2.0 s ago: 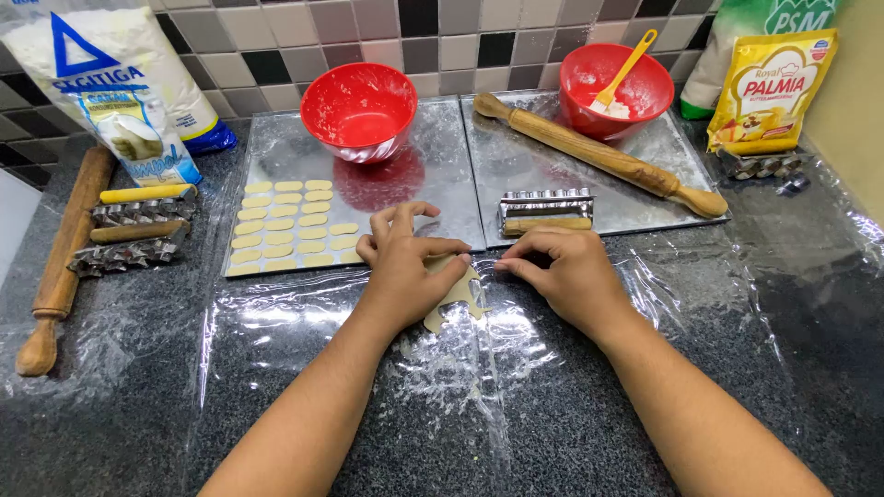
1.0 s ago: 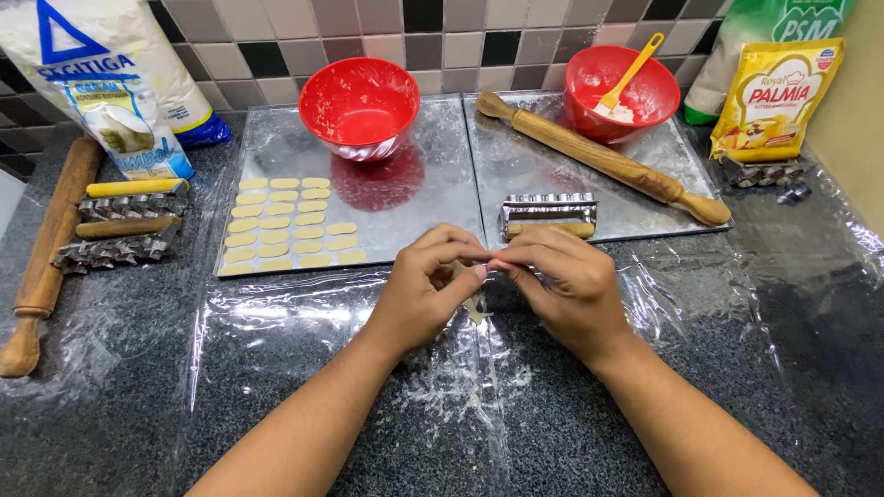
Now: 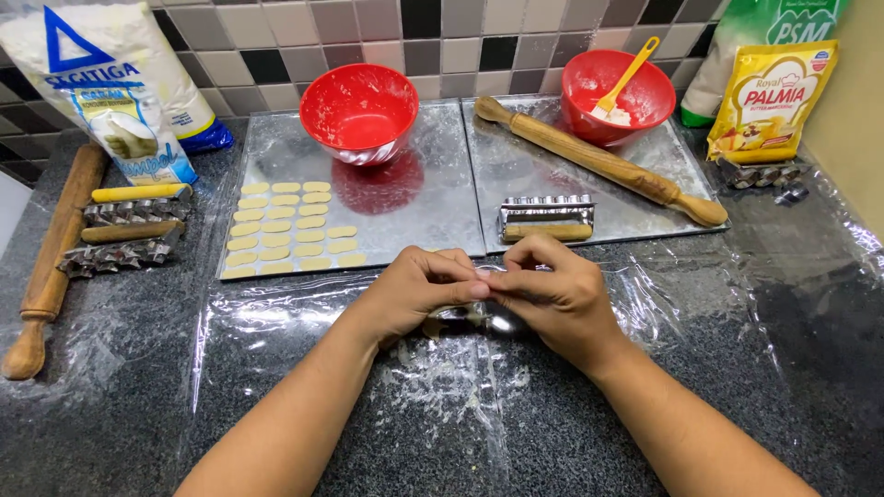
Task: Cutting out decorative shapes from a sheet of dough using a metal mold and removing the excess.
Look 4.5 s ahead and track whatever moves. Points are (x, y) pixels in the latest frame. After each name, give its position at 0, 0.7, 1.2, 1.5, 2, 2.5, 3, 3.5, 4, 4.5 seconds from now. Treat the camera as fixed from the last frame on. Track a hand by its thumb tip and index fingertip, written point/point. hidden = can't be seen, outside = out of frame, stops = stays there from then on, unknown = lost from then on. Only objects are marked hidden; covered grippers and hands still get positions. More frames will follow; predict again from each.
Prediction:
left hand: (488, 291)/(490, 289) (491, 277)/(497, 276) (487, 269)/(494, 270) (487, 267)/(493, 269) (486, 275)/(490, 277) (486, 260)/(490, 271) (490, 275)/(486, 282) (493, 269)/(496, 270) (478, 261)/(474, 252) (485, 260)/(495, 256)
right hand: (485, 286)/(486, 283) (483, 276)/(486, 259) (487, 275)/(489, 259) (485, 272)/(486, 260) (486, 271)/(478, 274) (489, 269)/(497, 235) (484, 279)/(481, 268) (482, 263)/(475, 261) (500, 250)/(499, 228) (503, 247)/(500, 237)

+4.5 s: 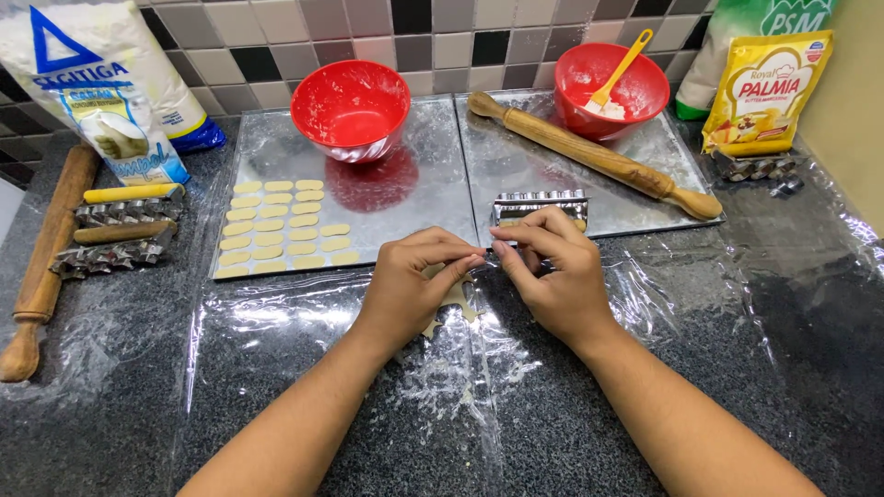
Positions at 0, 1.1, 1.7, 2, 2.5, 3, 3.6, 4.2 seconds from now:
flat dough sheet: (449, 291) (448, 299) (452, 296) (460, 297) (458, 301) (445, 291) (445, 291) (462, 271)
left hand: (477, 257)/(487, 253) (482, 266)/(483, 254) (473, 243)/(490, 272) (480, 247)/(488, 279) (479, 266)/(486, 270) (425, 226)/(439, 224) (427, 258)/(443, 228) (472, 266)/(494, 223)
right hand: (495, 243)/(491, 233) (486, 263)/(482, 243) (483, 257)/(479, 258) (488, 255)/(485, 256) (479, 269)/(477, 259) (484, 244)/(480, 241) (486, 248)/(462, 232) (480, 274)/(478, 237)

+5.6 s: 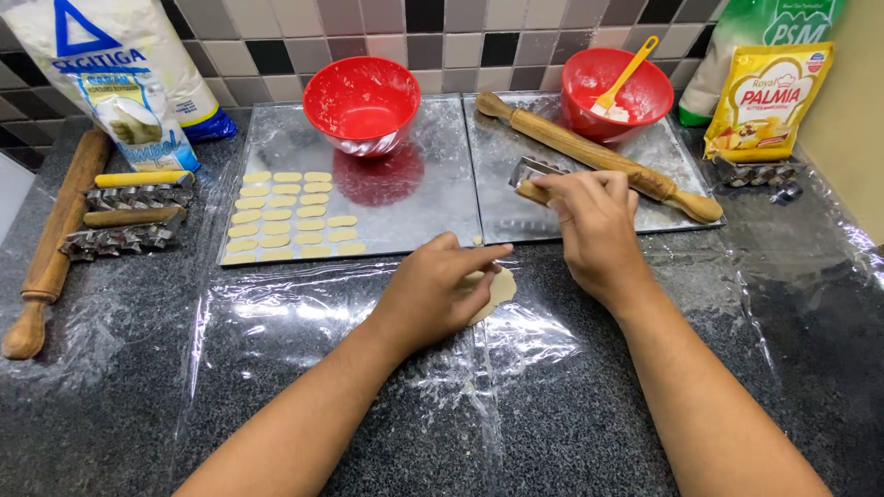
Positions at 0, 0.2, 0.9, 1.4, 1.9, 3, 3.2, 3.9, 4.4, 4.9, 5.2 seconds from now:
metal dough cutter with wooden handle: (548, 188) (536, 259) (537, 268) (535, 268) (536, 272) (536, 272) (534, 273) (551, 210) stops
left hand: (486, 279)/(510, 252) (489, 278)/(491, 221) (491, 298)/(511, 237) (494, 298)/(512, 238) (493, 298)/(512, 239) (470, 283)/(496, 247) (470, 283)/(496, 250) (471, 282)/(495, 250) (475, 284)/(496, 254) (476, 282)/(495, 257) (496, 285)/(503, 259)
right hand: (553, 202)/(535, 184) (530, 239)/(524, 238) (518, 270)/(515, 262) (519, 270)/(515, 262) (509, 273)/(512, 263) (508, 275)/(513, 272) (511, 271)/(514, 266) (531, 226)/(519, 212) (518, 249)/(512, 241) (515, 273)/(504, 255) (513, 269)/(508, 243)

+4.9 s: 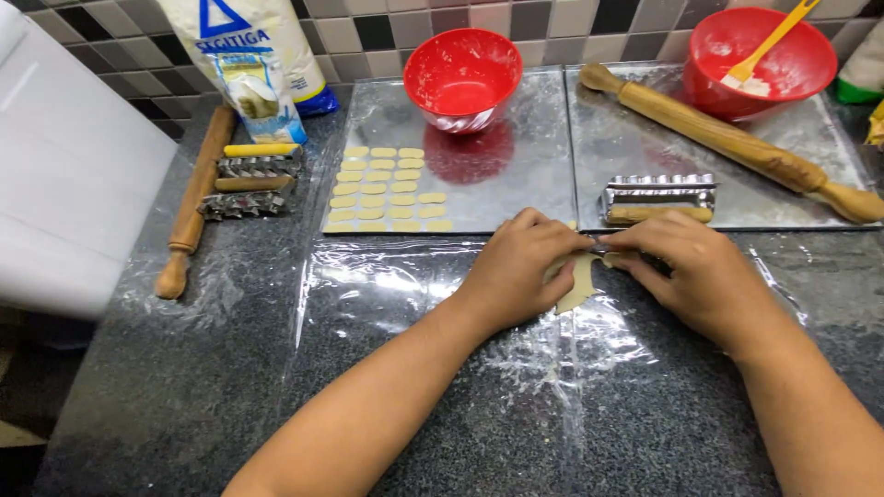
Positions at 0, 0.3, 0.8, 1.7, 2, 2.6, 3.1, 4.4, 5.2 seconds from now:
left hand: (571, 269)/(595, 244) (594, 274)/(603, 247) (599, 267)/(600, 261) (585, 249)/(583, 213) (592, 259)/(591, 216) (593, 262)/(592, 218) (592, 269)/(593, 218) stops
right hand: (616, 263)/(605, 243) (616, 259)/(612, 231) (619, 246)/(625, 223) (603, 262)/(613, 212) (603, 248)/(616, 208) (605, 259)/(612, 230) (599, 262)/(608, 236) (608, 274)/(606, 255) (607, 257)/(611, 237)

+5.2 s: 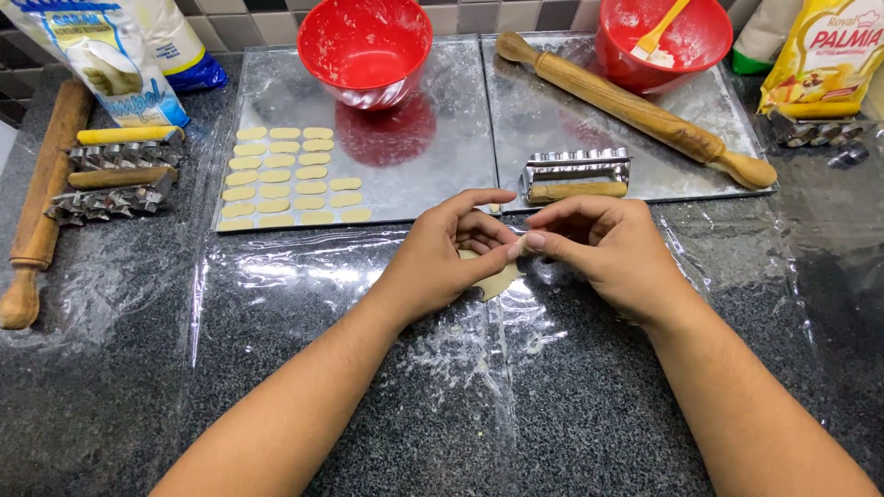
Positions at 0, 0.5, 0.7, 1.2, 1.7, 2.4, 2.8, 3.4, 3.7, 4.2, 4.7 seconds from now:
flat dough sheet: (495, 276) (495, 276) (495, 276) (495, 276) (495, 276) (495, 276) (495, 276) (495, 276) (495, 276) (477, 266) (477, 267)
small oval dough cutout: (525, 243) (538, 221) (536, 227) (507, 236) (417, 177) (348, 169) stops
left hand: (516, 254)/(515, 199) (514, 259)/(519, 197) (510, 257)/(516, 196) (508, 234)/(499, 185) (411, 181)/(397, 141) (330, 169)/(302, 134) (316, 154)/(288, 126) (474, 232)/(491, 182) (467, 223)/(491, 185) (481, 248)/(500, 185) (489, 241)/(502, 220)
right hand: (527, 239)/(530, 219) (535, 221)/(543, 197) (538, 220)/(540, 206) (521, 236)/(524, 206) (518, 225)/(523, 204) (518, 226)/(522, 212) (519, 227)/(523, 215) (526, 222)/(528, 211) (519, 239)/(515, 221) (515, 274)/(506, 257) (519, 278)/(505, 253)

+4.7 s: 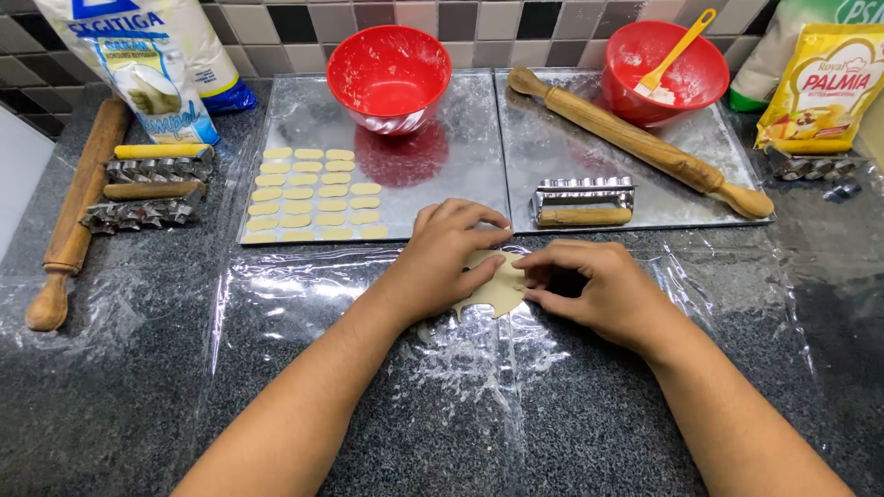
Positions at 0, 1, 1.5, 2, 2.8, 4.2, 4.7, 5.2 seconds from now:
left hand: (499, 261)/(513, 242) (501, 258)/(510, 229) (509, 263)/(512, 233) (513, 265)/(523, 226) (529, 262)/(529, 256) (516, 274)/(528, 265) (516, 271)/(527, 259) (522, 264)/(533, 255)
right hand: (528, 296)/(516, 272) (520, 265)/(521, 238) (517, 266)/(520, 239) (519, 263)/(519, 247) (526, 255)/(522, 271) (516, 266)/(517, 264) (514, 261)/(510, 256) (518, 253)/(517, 257)

